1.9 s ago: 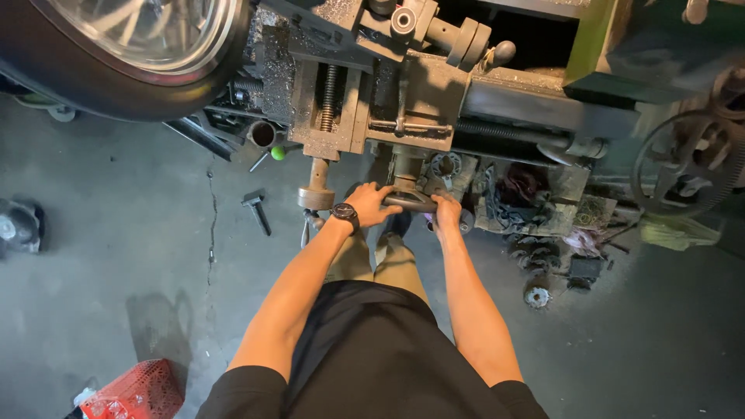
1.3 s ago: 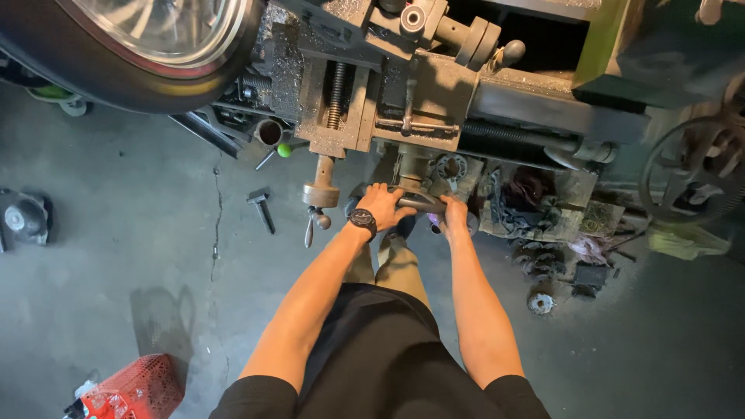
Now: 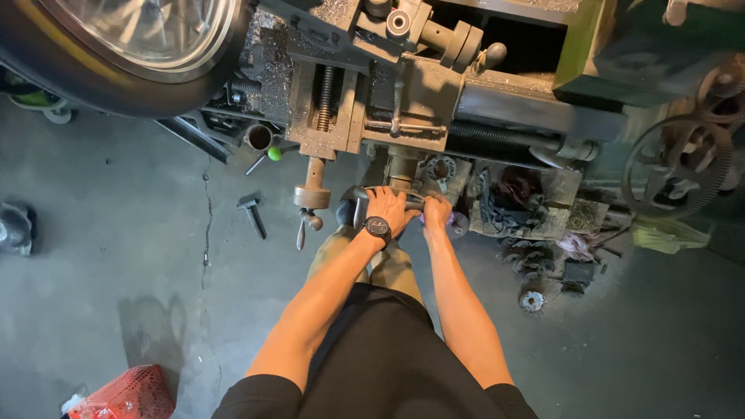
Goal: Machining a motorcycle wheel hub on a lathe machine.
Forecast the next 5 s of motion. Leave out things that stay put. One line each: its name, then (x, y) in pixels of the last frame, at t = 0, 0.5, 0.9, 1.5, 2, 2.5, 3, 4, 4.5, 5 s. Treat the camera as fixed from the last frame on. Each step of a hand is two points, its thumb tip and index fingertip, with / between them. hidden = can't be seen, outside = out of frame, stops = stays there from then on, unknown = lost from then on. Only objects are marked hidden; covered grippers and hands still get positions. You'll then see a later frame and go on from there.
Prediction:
left hand: (419, 213)/(397, 199) (418, 214)/(399, 198) (401, 211)/(389, 193) (408, 211)/(393, 196) (414, 213)/(396, 197) (416, 213)/(401, 197) (417, 211)/(403, 198) (401, 207)/(380, 196) (408, 209)/(383, 199) (411, 208)/(384, 195)
right hand: (428, 198)/(428, 191) (427, 199)/(428, 188) (428, 199)/(428, 190) (428, 197)/(430, 197) (431, 190)/(427, 195) (421, 194)/(425, 189) (423, 197)/(424, 190) (426, 196)/(429, 194) (433, 193)/(430, 196) (419, 183)/(425, 189)

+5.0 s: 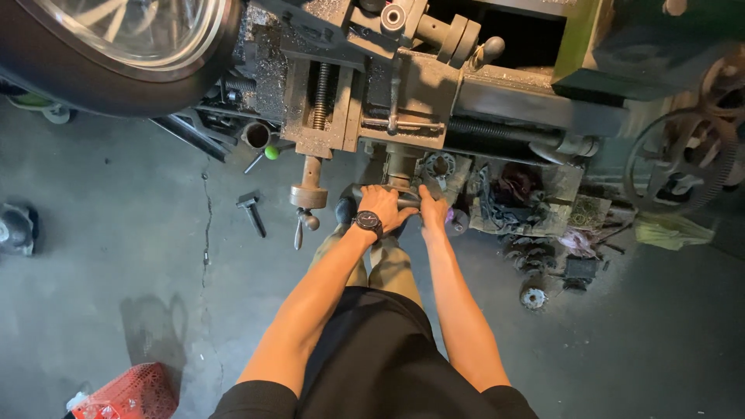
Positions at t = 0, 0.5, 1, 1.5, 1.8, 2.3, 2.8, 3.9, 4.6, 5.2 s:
large metal carriage handwheel: (397, 197) (394, 197) (391, 196) (392, 198) (393, 200) (389, 197) (389, 195) (386, 194) (384, 195) (381, 191)
left hand: (417, 212)/(389, 198) (419, 212)/(390, 196) (417, 213)/(391, 199) (405, 209)/(389, 187) (397, 209)/(381, 194) (403, 210)/(383, 196) (409, 209)/(391, 192) (389, 205)/(371, 187) (394, 206)/(369, 193) (400, 206)/(372, 192)
right hand: (424, 185)/(430, 191) (423, 194)/(424, 194) (421, 193)/(421, 192) (424, 194)/(424, 194) (426, 193)/(425, 193) (429, 190)/(425, 195) (414, 187)/(422, 193) (419, 192)/(419, 192) (419, 190)/(418, 193) (412, 180)/(411, 185)

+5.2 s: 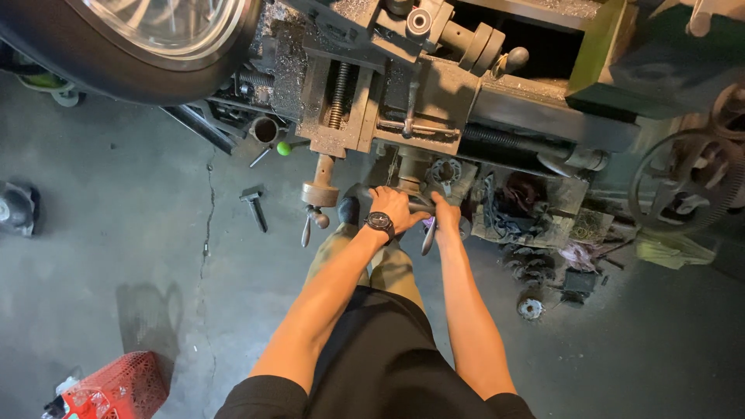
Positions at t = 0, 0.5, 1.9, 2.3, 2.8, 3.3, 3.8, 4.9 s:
left hand: (428, 218)/(399, 202) (430, 219)/(401, 202) (417, 216)/(407, 195) (421, 218)/(407, 196) (328, 210)/(327, 219) (337, 202)/(330, 201) (337, 197)/(316, 201) (407, 196)/(388, 207)
right hand: (437, 191)/(435, 196) (434, 197)/(436, 203) (445, 196)/(438, 201) (430, 202)/(431, 202) (438, 204)/(436, 206) (443, 197)/(439, 198) (442, 190)/(443, 200) (410, 209)/(427, 211)

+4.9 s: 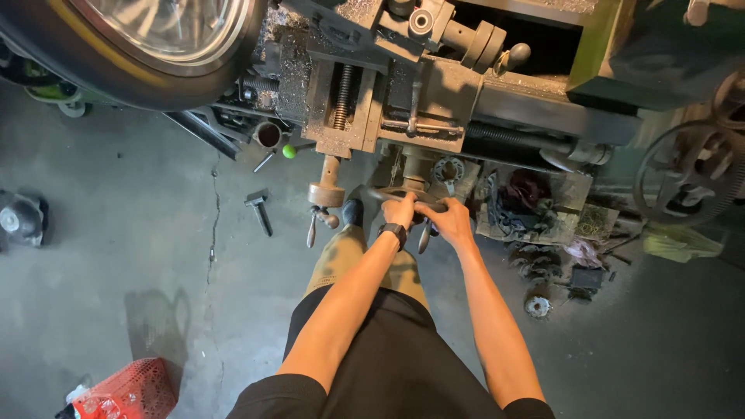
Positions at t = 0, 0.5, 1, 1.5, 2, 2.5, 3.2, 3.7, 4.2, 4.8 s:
left hand: (413, 194)/(394, 206) (406, 191)/(401, 202) (401, 190)/(400, 201) (397, 192)/(397, 200) (415, 208)/(402, 192) (420, 209)/(405, 196) (425, 212)/(409, 195) (380, 260)/(379, 243) (273, 223)/(278, 221) (63, 47)/(81, 47)
right hand: (417, 207)/(434, 209) (409, 207)/(432, 210) (400, 207)/(431, 205) (394, 206)/(428, 209) (443, 196)/(443, 199) (448, 195)/(444, 198) (440, 197)/(440, 204) (450, 210)/(443, 206) (418, 244)/(419, 241) (386, 239)/(387, 235)

